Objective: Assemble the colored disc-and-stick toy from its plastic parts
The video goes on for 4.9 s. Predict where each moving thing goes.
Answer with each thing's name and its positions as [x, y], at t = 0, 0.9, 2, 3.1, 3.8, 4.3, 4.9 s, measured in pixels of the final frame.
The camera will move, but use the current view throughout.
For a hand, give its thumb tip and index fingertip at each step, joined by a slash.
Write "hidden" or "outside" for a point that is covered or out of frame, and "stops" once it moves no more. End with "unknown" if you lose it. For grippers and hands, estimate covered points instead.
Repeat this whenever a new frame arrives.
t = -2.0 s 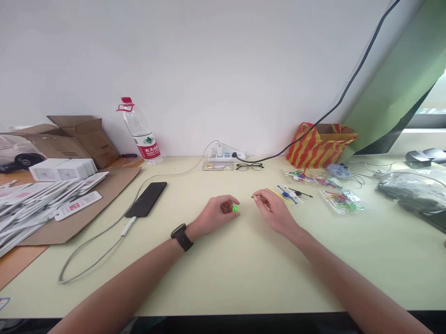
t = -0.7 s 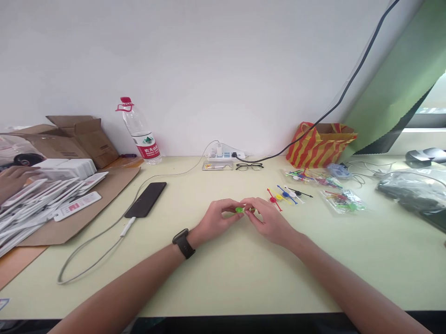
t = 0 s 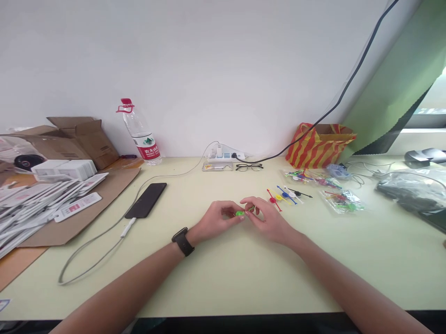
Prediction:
left hand: [245, 216]/[248, 214] [238, 208]/[237, 204] [241, 211]/[240, 207] stops
right hand: [249, 214]/[241, 206] [258, 199]/[254, 188] [244, 210]/[247, 202] [245, 208]/[247, 198] [263, 191]/[253, 197] [247, 205]/[247, 199] [257, 195]/[256, 187]

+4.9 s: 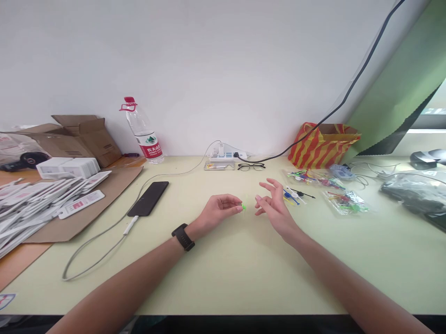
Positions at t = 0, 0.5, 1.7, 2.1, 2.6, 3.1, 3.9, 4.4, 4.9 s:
green plastic arrow spinner: [243, 206] [243, 205] [260, 205] [230, 226] stops
red plastic arrow spinner: [274, 196] [274, 196] [271, 201] [253, 227] stops
yellow plastic arrow spinner: [281, 197] [281, 197] hidden [245, 223] stops
blue plastic arrow spinner: [287, 195] [287, 195] [279, 193] [238, 219] stops
black plastic arrow spinner: [300, 194] [300, 194] hidden [240, 215] [244, 212] stops
clear plastic bag: hidden hidden hidden hidden hidden [263, 169] [249, 173] [241, 151] [241, 155]
left hand: [244, 210]/[242, 206] [243, 209]/[242, 203] [245, 214]/[246, 211] [236, 202]/[243, 198] [232, 164]/[235, 167] [219, 150]/[221, 153] [237, 152]/[235, 158] [230, 149]/[226, 156] [222, 144]/[218, 150]
right hand: [260, 195]/[259, 187] [251, 201]/[250, 201] [271, 194]/[273, 188] [241, 226]/[233, 218] [259, 175]/[255, 166] [256, 163]/[255, 159] [252, 147]/[252, 148] [255, 145]/[253, 141] [261, 167]/[253, 156]

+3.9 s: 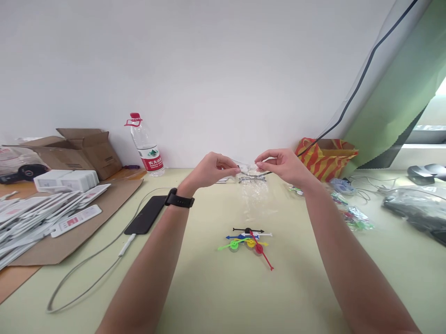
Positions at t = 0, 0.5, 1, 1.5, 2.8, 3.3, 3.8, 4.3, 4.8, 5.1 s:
clear plastic bag: [254, 190] [245, 168] [246, 171] [248, 176] [265, 179] [271, 184] [264, 174] [261, 172] [246, 162] [235, 165]
left hand: [242, 170]/[239, 175] [234, 167]/[230, 173] [227, 161]/[222, 166] [226, 167]/[223, 169] [261, 187]/[271, 186] [261, 175]/[259, 179] [261, 171]/[256, 173] [264, 176]/[259, 181] [246, 165]/[243, 170] [235, 166]/[233, 169]
right hand: [257, 165]/[256, 165] [259, 163]/[257, 158] [266, 184]/[257, 173] [271, 177]/[264, 167] [263, 174]/[254, 164] [286, 159]/[258, 165] [277, 181]/[244, 174] [278, 182]/[243, 178] [284, 176]/[245, 175] [256, 193]/[251, 201]

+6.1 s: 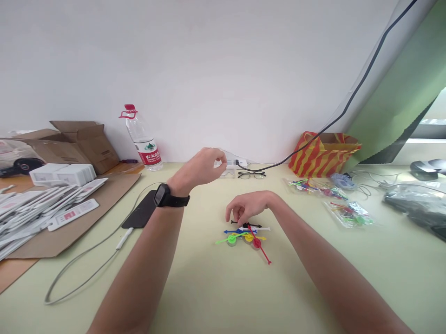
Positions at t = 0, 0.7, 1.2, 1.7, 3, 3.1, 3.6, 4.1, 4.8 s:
black plastic arrow spinner: [246, 225] [259, 143] [250, 156] [254, 173] [246, 183] [245, 166] [251, 197] [244, 196] [248, 193]
clear plastic bag: [231, 165] [240, 168] [247, 172] [250, 175] [248, 175] [246, 155] [250, 181] [247, 178] [242, 178]
left hand: [225, 165]/[226, 168] [235, 172]/[236, 176] [245, 176]/[246, 181] [245, 175]/[246, 182] [250, 158]/[251, 150] [242, 146]/[240, 133] [248, 179]/[250, 162] [249, 192]/[250, 187] [248, 194]/[246, 186]
right hand: [239, 230]/[231, 225] [269, 142]/[269, 144] [257, 154]/[251, 155] [260, 163]/[257, 163] [260, 160]/[252, 164] [266, 151]/[257, 150] [263, 161]/[255, 164] [255, 166]/[255, 164] [255, 240]/[252, 229]

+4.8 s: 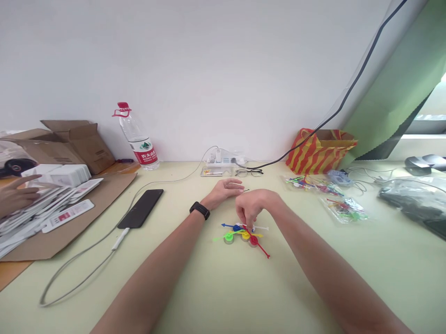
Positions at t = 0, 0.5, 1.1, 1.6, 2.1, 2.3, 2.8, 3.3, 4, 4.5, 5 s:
red plastic arrow spinner: [254, 240] [254, 240] [254, 240] [254, 240] [254, 240] [254, 240] [254, 240] [254, 240] [254, 240] [254, 240] [243, 213]
blue plastic arrow spinner: [236, 228] [243, 209] [246, 217] [246, 217] [246, 217] [246, 217] [246, 217] [246, 190] [245, 180] [243, 186] [244, 187]
white plastic arrow spinner: [254, 228] [258, 209] [253, 183] [248, 159] [241, 189] [241, 189] [237, 185] [238, 189] stops
right hand: [252, 238]/[248, 227] [256, 215]/[256, 213] [255, 197]/[257, 199] [251, 160]/[247, 162] [250, 167]/[245, 172] [249, 167]/[249, 173] [246, 211]/[248, 207] [247, 193]/[250, 191] [253, 169]/[249, 170] [250, 225]/[251, 216] [245, 202]/[246, 202]

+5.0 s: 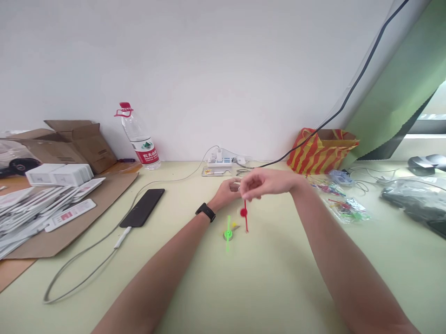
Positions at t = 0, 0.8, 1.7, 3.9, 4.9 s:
green plastic arrow spinner: [229, 234] [229, 234] [229, 233] [242, 186] [249, 190]
red plastic arrow spinner: [244, 212] [239, 178] [236, 184] [236, 187] [243, 191]
yellow plastic arrow spinner: [233, 228] [233, 228] [233, 228] [224, 228] [262, 151]
blue plastic arrow spinner: [245, 187] [248, 188] [246, 187] [246, 188] [254, 194]
black plastic arrow spinner: hidden [249, 194] hidden hidden [253, 203]
clear plastic bag: [241, 177] [243, 180] [240, 177] [240, 178] [251, 181]
left hand: [249, 195]/[247, 185] [251, 195]/[246, 192] [246, 188]/[244, 178] [248, 194]/[246, 182] [257, 202]/[256, 188]
right hand: [246, 201]/[248, 201] [240, 171]/[239, 175] [224, 225]/[225, 220] [229, 239]/[220, 225] [261, 147]/[264, 150]

